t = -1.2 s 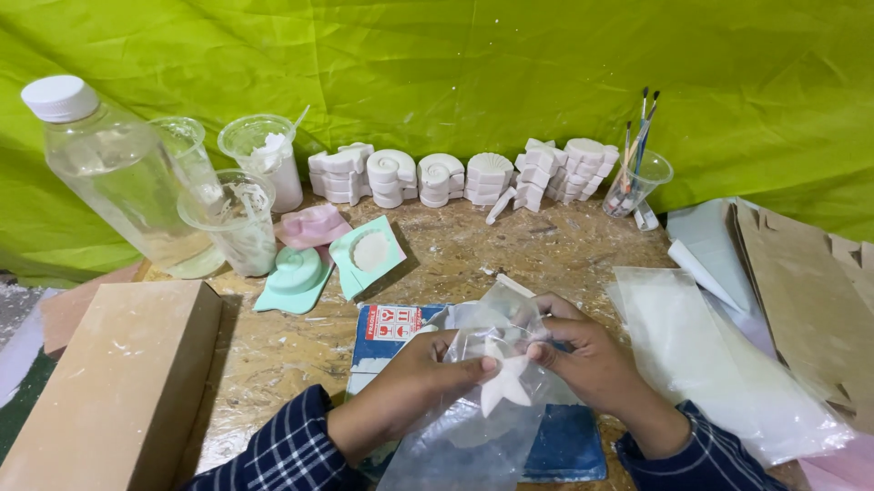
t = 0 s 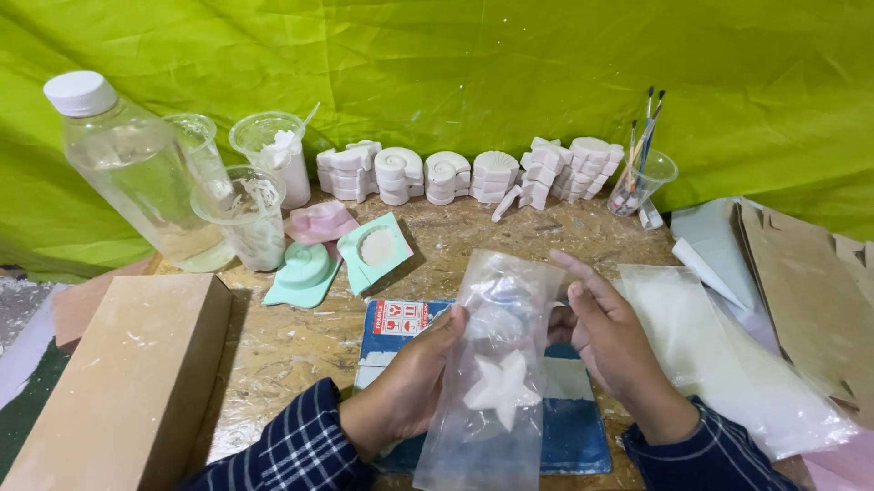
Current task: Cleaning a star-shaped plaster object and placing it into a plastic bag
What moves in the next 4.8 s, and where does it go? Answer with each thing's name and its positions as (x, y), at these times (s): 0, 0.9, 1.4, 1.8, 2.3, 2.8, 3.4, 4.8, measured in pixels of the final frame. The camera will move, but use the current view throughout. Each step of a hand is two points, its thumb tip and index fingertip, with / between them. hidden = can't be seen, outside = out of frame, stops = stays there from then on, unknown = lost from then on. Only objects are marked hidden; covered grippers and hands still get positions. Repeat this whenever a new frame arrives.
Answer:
clear plastic bag: (489, 368) (473, 332) (455, 317) (448, 294) (435, 305) (442, 305) (457, 318) (499, 289)
white plaster star: (503, 389) (484, 377) (474, 364) (488, 334) (469, 339) (479, 338) (482, 356) (498, 338)
left hand: (459, 301)/(505, 297) (417, 283)/(487, 284) (398, 277)/(431, 239) (461, 311)/(473, 284) (459, 304)/(464, 283) (472, 317)/(484, 306) (461, 304)/(467, 333) (462, 300)/(483, 309)
right hand: (569, 290)/(553, 259) (509, 338)/(511, 343) (501, 392)/(510, 298) (516, 350)/(517, 301) (517, 339)/(522, 348) (509, 353)/(517, 307) (503, 370)/(498, 318) (566, 258)/(605, 260)

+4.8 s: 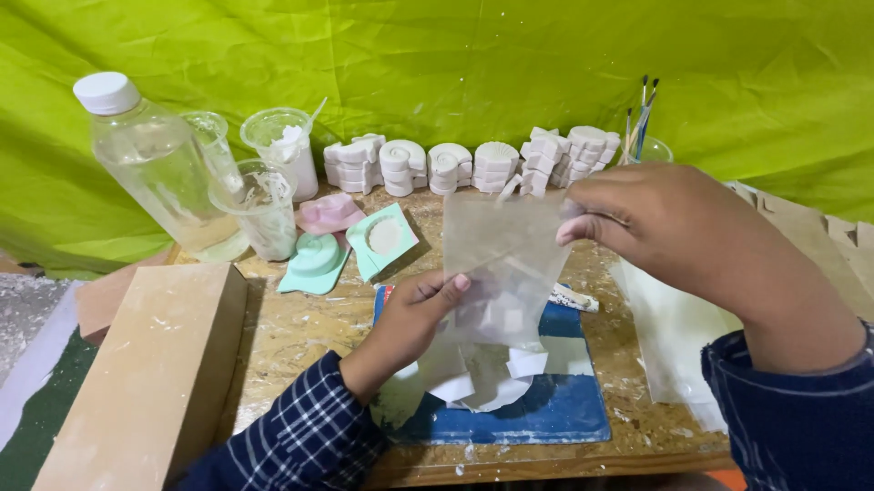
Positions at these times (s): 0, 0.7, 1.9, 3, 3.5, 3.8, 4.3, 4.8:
clear plastic bag: (500, 270) (495, 212) (493, 236) (492, 223) (490, 226) (488, 231) (489, 248) (491, 250)
white plaster star: (500, 315) (486, 256) (485, 265) (483, 260) (482, 260) (481, 260) (482, 260) hidden
left hand: (466, 282)/(486, 291) (456, 209)/(473, 216) (465, 205)/(470, 203) (463, 226)/(466, 226) (457, 222)/(451, 197) (463, 229)/(462, 201) (459, 225)/(465, 223) (460, 230)/(459, 232)
right hand: (561, 238)/(597, 239) (526, 226)/(523, 233) (544, 204)/(536, 210) (523, 228)/(522, 225) (529, 227)/(524, 214) (521, 236)/(525, 212) (524, 231)/(527, 226) (502, 250)/(513, 233)

